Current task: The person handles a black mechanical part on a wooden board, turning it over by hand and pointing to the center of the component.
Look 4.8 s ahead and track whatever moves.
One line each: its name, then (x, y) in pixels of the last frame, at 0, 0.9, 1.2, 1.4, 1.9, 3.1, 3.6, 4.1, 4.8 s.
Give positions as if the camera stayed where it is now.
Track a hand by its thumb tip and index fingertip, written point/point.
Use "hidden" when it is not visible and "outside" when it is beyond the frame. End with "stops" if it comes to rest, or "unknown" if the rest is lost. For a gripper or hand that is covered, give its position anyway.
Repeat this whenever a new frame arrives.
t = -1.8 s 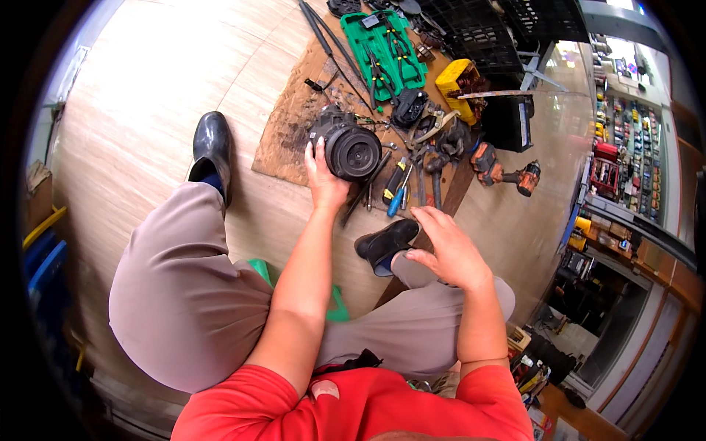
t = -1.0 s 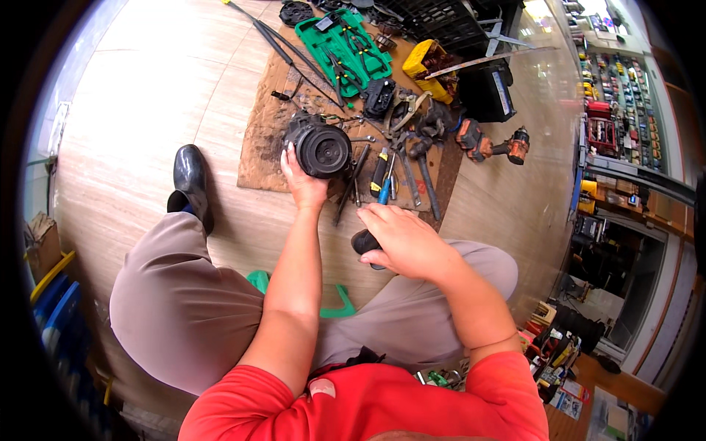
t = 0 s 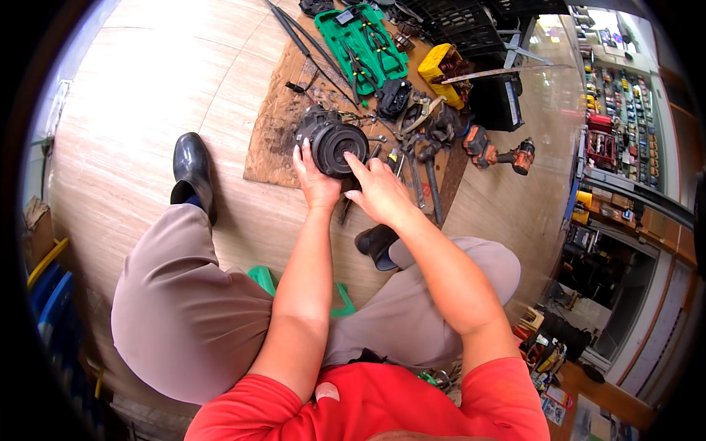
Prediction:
right hand: (351, 196)/(350, 154) (342, 197)/(345, 157) (341, 203)/(346, 159) (341, 212)/(347, 164) stops

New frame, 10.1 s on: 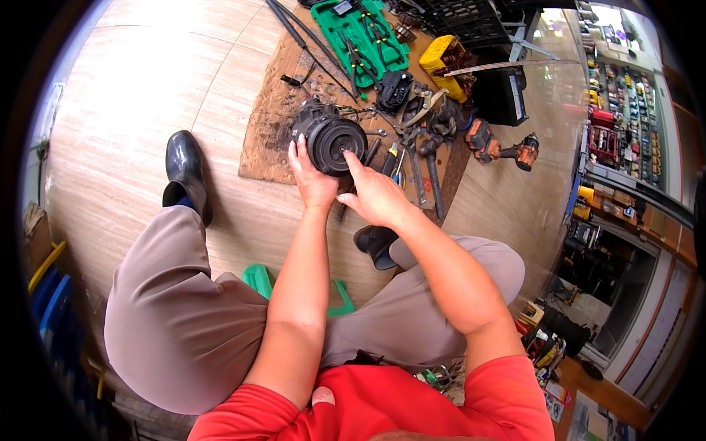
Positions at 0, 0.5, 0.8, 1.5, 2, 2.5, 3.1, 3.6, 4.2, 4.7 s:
right hand: (343, 199)/(351, 152) (343, 206)/(351, 153) (344, 208)/(351, 155) (331, 177)/(359, 119) (329, 176)/(355, 121) (330, 174)/(356, 120) (331, 175)/(357, 122) (322, 170)/(365, 126) (322, 161)/(364, 125) (322, 168)/(359, 116)

